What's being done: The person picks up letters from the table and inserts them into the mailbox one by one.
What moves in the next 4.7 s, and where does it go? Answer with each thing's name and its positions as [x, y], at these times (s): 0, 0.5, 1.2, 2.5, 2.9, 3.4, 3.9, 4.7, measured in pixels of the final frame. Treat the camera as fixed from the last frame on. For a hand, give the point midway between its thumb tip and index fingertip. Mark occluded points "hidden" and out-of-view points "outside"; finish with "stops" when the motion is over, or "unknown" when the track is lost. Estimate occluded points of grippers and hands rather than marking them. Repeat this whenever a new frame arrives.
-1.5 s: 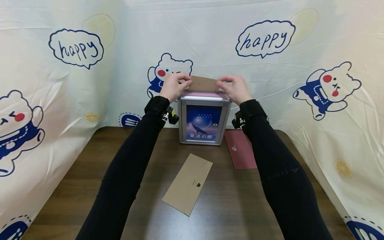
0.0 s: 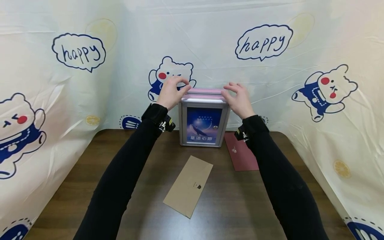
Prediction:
brown envelope: [188, 186] [188, 186] [188, 186] [191, 186] [194, 182] [194, 175] [194, 164] [196, 153]
left hand: [188, 85] [178, 103] [184, 147] [192, 163] [192, 160] [191, 150] [186, 139] [182, 137]
right hand: [223, 89] [233, 108] [226, 142] [223, 149] [221, 150] [215, 152] [208, 153] [204, 155]

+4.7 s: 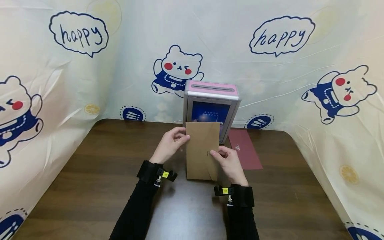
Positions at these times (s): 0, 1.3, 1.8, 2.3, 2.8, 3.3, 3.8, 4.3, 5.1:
brown envelope: [202, 151] [206, 140] [213, 99] [222, 42] [220, 59] [217, 70] [215, 79] [214, 85] hidden
left hand: [187, 133] [193, 142] [198, 100] [206, 44] [207, 57] [205, 50] [204, 65] [202, 78] [200, 82]
right hand: [210, 154] [216, 147] [226, 106] [229, 50] [228, 64] [223, 79] [223, 81] stops

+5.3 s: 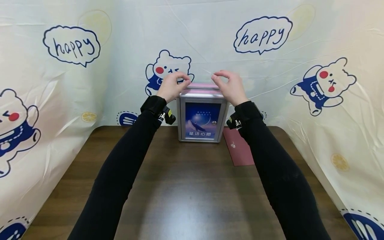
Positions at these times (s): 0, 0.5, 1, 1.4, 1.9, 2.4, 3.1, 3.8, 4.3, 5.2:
dark red envelope: [240, 146] [240, 146] [240, 146] [240, 146] [240, 146] [240, 146] [240, 146] [242, 145] [243, 155] [249, 158]
left hand: [188, 80] [177, 94] [155, 120] [150, 131] [152, 134] [179, 140] [237, 140] [235, 131] [236, 140] [250, 132]
right hand: [212, 75] [221, 97] [248, 133] [251, 137] [252, 138] [254, 138] [258, 139] [259, 139] [260, 140] [259, 144]

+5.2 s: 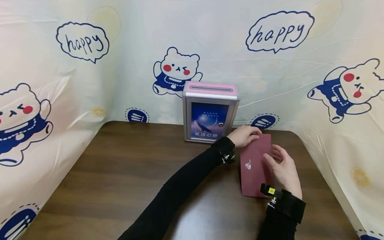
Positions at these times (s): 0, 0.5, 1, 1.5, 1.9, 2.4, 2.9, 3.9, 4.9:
dark red envelope: [256, 165] [249, 155] [250, 149] [241, 144] [232, 142] [227, 115] [217, 56] [211, 67] [207, 79]
left hand: [260, 136] [250, 124] [231, 134] [227, 144] [219, 141] [212, 115] [201, 60] [194, 64] [194, 67]
right hand: [269, 149] [259, 156] [260, 150] [250, 146] [241, 144] [235, 119] [227, 60] [224, 72] [219, 67]

